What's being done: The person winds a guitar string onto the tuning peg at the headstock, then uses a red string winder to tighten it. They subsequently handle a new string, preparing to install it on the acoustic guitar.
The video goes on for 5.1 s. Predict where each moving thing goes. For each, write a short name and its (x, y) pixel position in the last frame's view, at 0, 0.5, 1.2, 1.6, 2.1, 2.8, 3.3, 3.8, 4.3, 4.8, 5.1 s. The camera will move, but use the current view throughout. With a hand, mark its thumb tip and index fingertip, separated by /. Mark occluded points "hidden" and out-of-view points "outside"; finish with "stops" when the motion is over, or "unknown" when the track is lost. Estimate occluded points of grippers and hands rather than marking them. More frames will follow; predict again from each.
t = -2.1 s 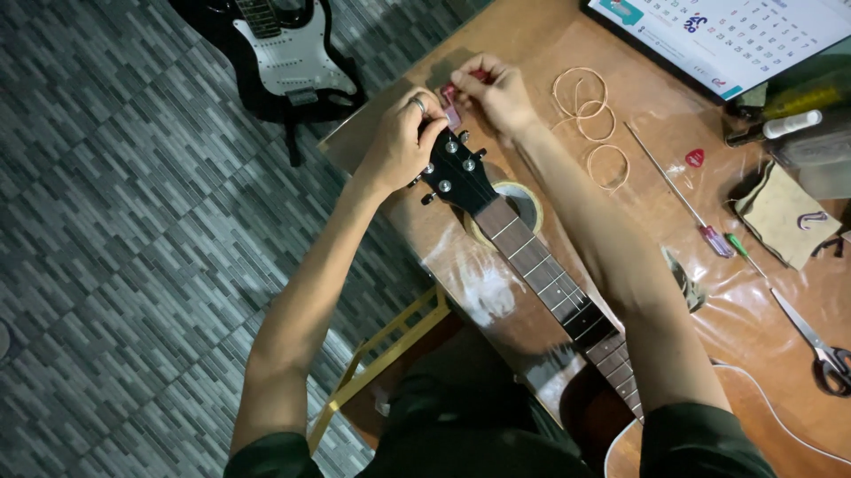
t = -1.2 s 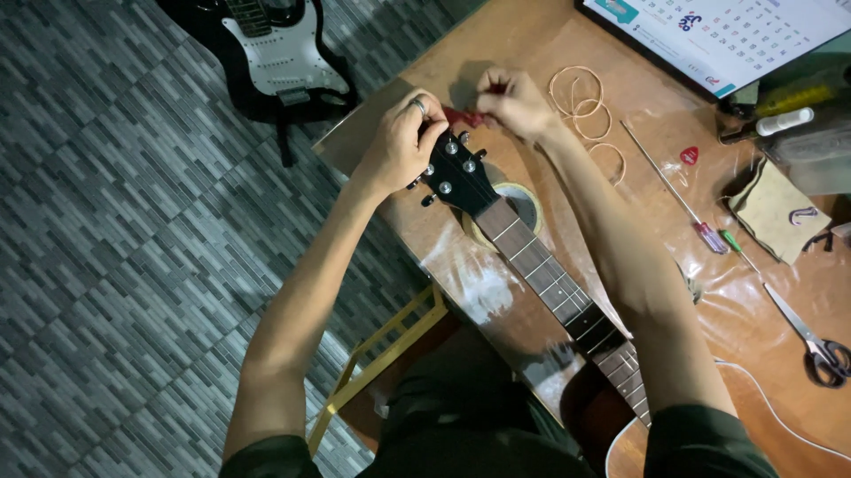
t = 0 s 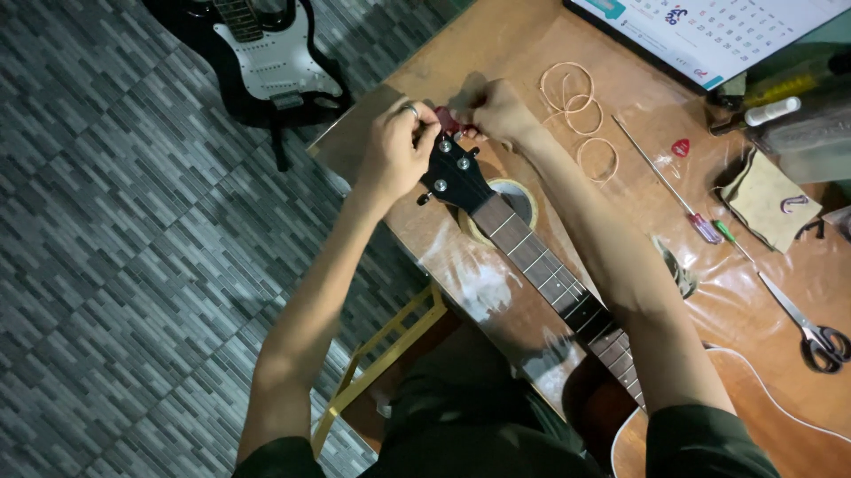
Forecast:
red string winder: (451, 119) (450, 112) (451, 114) (450, 112) (445, 99) (460, 106) (454, 93) (457, 115) (459, 116) (448, 104) (455, 109)
left hand: (433, 121)/(432, 129) (423, 137)/(434, 121) (423, 135)/(425, 137) (419, 134)/(427, 140) (417, 133)/(426, 127) (421, 137)/(424, 127) (415, 140)/(423, 124) (423, 137)/(423, 127) (427, 136)/(426, 128) (434, 82)/(427, 101) (424, 81)/(421, 103)
right hand: (454, 114)/(463, 123) (446, 104)/(450, 113) (442, 102)/(449, 112) (438, 101)/(451, 113) (436, 91)/(438, 84) (462, 95)/(470, 92) (454, 89)/(459, 88) (455, 105)/(469, 110) (465, 108)/(472, 110) (441, 86)/(453, 91) (459, 98)/(466, 97)

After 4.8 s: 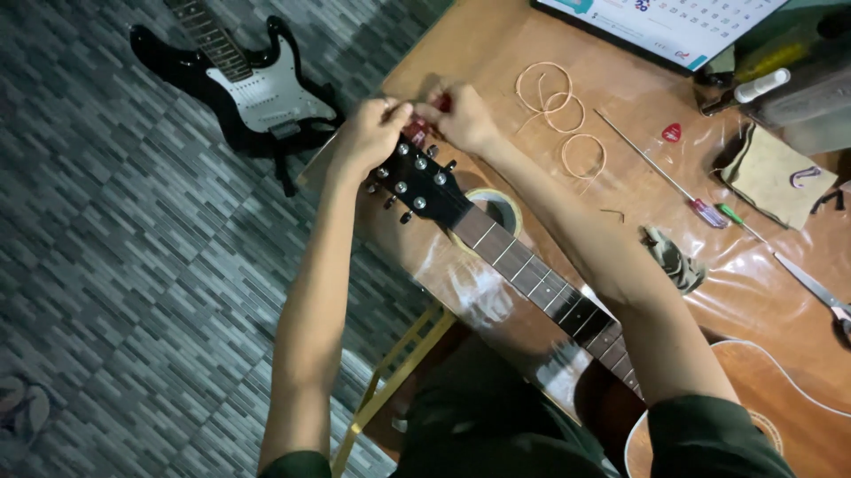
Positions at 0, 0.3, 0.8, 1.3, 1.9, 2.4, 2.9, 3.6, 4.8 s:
left hand: (404, 105)/(401, 123) (394, 106)/(394, 127) (408, 120)/(415, 126) (404, 102)/(416, 123) (389, 87)/(400, 106) (402, 159)/(414, 122) (407, 163)/(405, 124) (557, 332)/(556, 296) (609, 343)/(636, 351)
right hand: (415, 106)/(427, 110) (434, 115)/(439, 114) (436, 129)/(443, 127) (443, 121)/(445, 122) (443, 124)/(444, 122) (443, 128)/(447, 126) (434, 128)/(438, 128) (361, 112)/(369, 118) (432, 119)/(433, 115)

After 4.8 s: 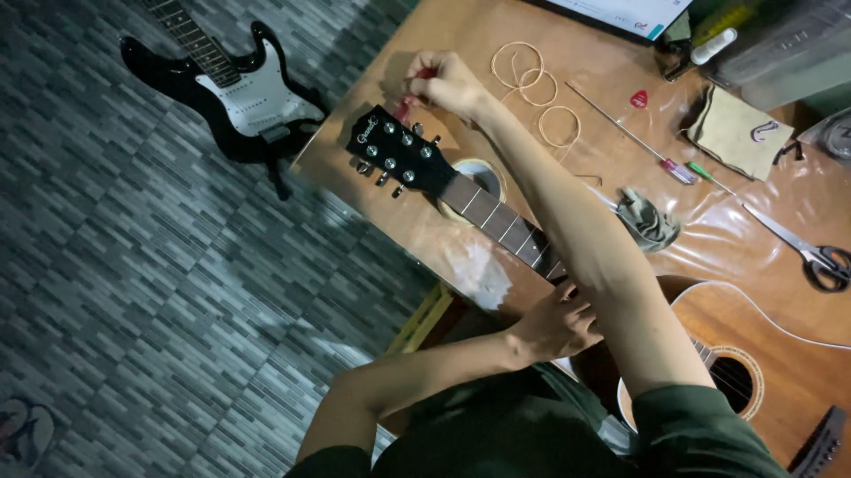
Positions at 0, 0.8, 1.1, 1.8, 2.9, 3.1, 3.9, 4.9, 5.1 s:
red string winder: (411, 97) (403, 101) (411, 118) (417, 110) (555, 345) (558, 436) outside outside outside
left hand: (592, 290)/(616, 290) (597, 322)/(598, 326) (599, 324)/(608, 322) (610, 333)/(599, 327) (538, 354)/(530, 315) (557, 437)/(563, 410) outside outside outside
right hand: (408, 92)/(408, 87) (401, 86)/(399, 79) (427, 118)/(422, 116) (423, 95)/(420, 96) (540, 290)/(522, 279) (554, 387)/(516, 343) outside outside outside

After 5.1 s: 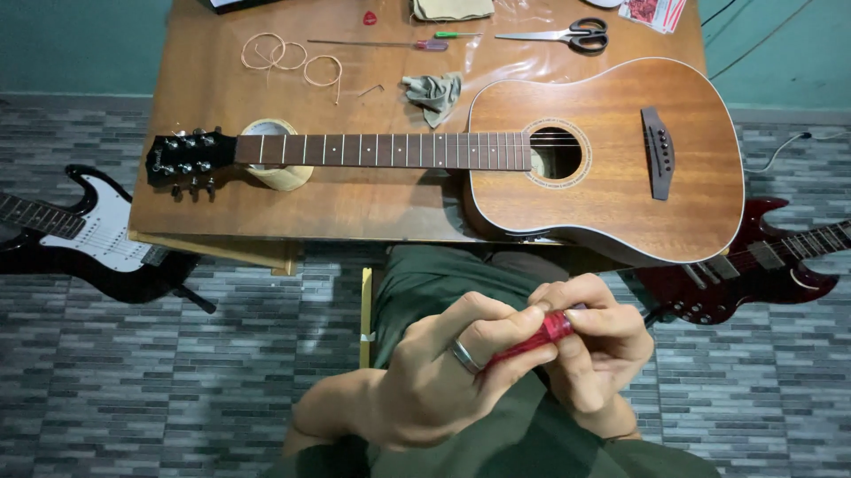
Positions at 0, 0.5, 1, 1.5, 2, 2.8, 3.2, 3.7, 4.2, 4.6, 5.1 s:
red string winder: (539, 333) (526, 327) (528, 348) (535, 353) (537, 347) (557, 304) (547, 306) (542, 310) (528, 331) (520, 350) (517, 353)
left hand: (548, 348)/(536, 321) (529, 338)/(515, 317) (548, 370)/(520, 316) (555, 370)/(527, 327) (561, 371)/(538, 312) (501, 317)/(482, 289) (495, 333)/(474, 292) (486, 324)/(472, 299) (509, 343)/(513, 313) (497, 355)/(503, 328) (490, 363)/(498, 338)
right hand: (569, 336)/(575, 324) (566, 324)/(546, 309) (576, 347)/(568, 331) (584, 350)/(569, 332) (590, 345)/(575, 324) (604, 316)/(646, 292) (597, 321)/(633, 309) (582, 323)/(624, 316) (541, 341)/(588, 317) (541, 364)/(565, 342) (525, 363)/(554, 355)

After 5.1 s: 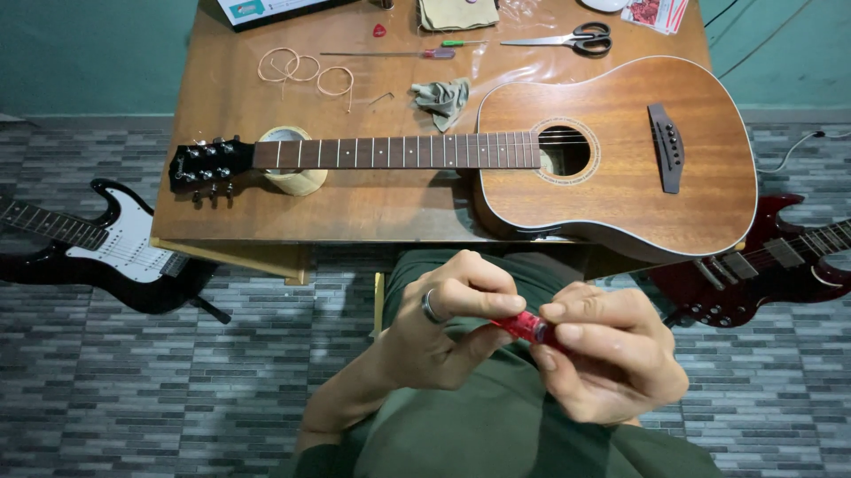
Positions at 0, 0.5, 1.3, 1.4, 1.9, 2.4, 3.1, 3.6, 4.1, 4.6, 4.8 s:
red string winder: (531, 327) (550, 340) (555, 337) (553, 336) (536, 331) (513, 378) (522, 386) (509, 376) (530, 287) (529, 269) (522, 302)
left hand: (505, 334)/(511, 308) (520, 341)/(527, 333) (516, 351)/(529, 332) (513, 346)/(524, 330) (515, 339)/(522, 311) (499, 388)/(491, 347) (491, 408)/(495, 353) (473, 356)/(479, 351) (506, 299)/(521, 271) (524, 299)/(523, 264) (541, 335)/(495, 300)
right hand: (540, 340)/(568, 329) (568, 340)/(575, 347) (572, 339)/(614, 316) (569, 342)/(616, 312) (553, 348)/(610, 333) (534, 415)/(582, 396) (535, 413)/(593, 402) (513, 395)/(549, 374) (566, 302)/(591, 270) (553, 270)/(565, 237) (535, 316)/(529, 303)

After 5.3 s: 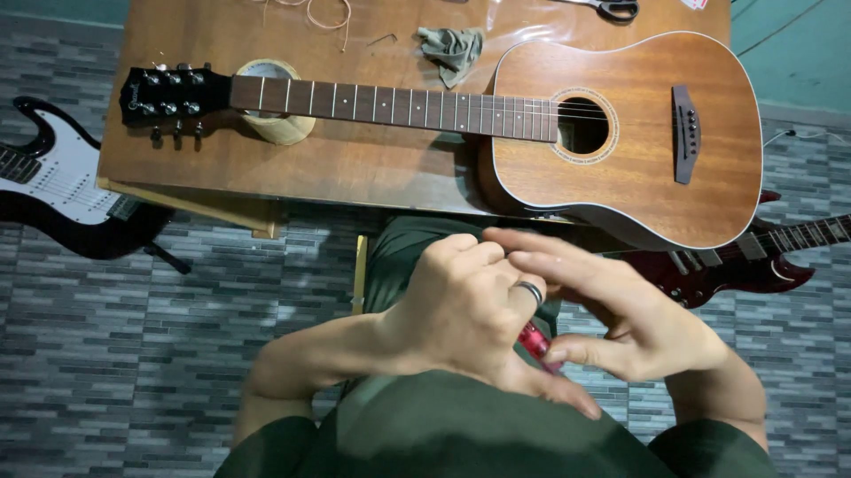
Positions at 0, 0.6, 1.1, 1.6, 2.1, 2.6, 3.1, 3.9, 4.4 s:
red string winder: (535, 343) (535, 352) (536, 371) (542, 314) (573, 278) (613, 340) (616, 355) (576, 332) (538, 262)
left hand: (590, 417)/(505, 315) (594, 396)/(504, 331) (587, 403)/(524, 337) (527, 305)/(514, 295) (525, 283)/(533, 293) (558, 341)/(569, 349) (561, 357)/(566, 360) (535, 343)/(552, 317) (523, 284)/(527, 259)
right hand: (555, 358)/(513, 262) (546, 364)/(507, 282) (545, 375)/(531, 326) (582, 282)/(525, 235) (543, 289)/(561, 262) (587, 345)/(586, 326) (610, 394)/(618, 334) (599, 350)/(637, 309) (518, 304)/(519, 264)

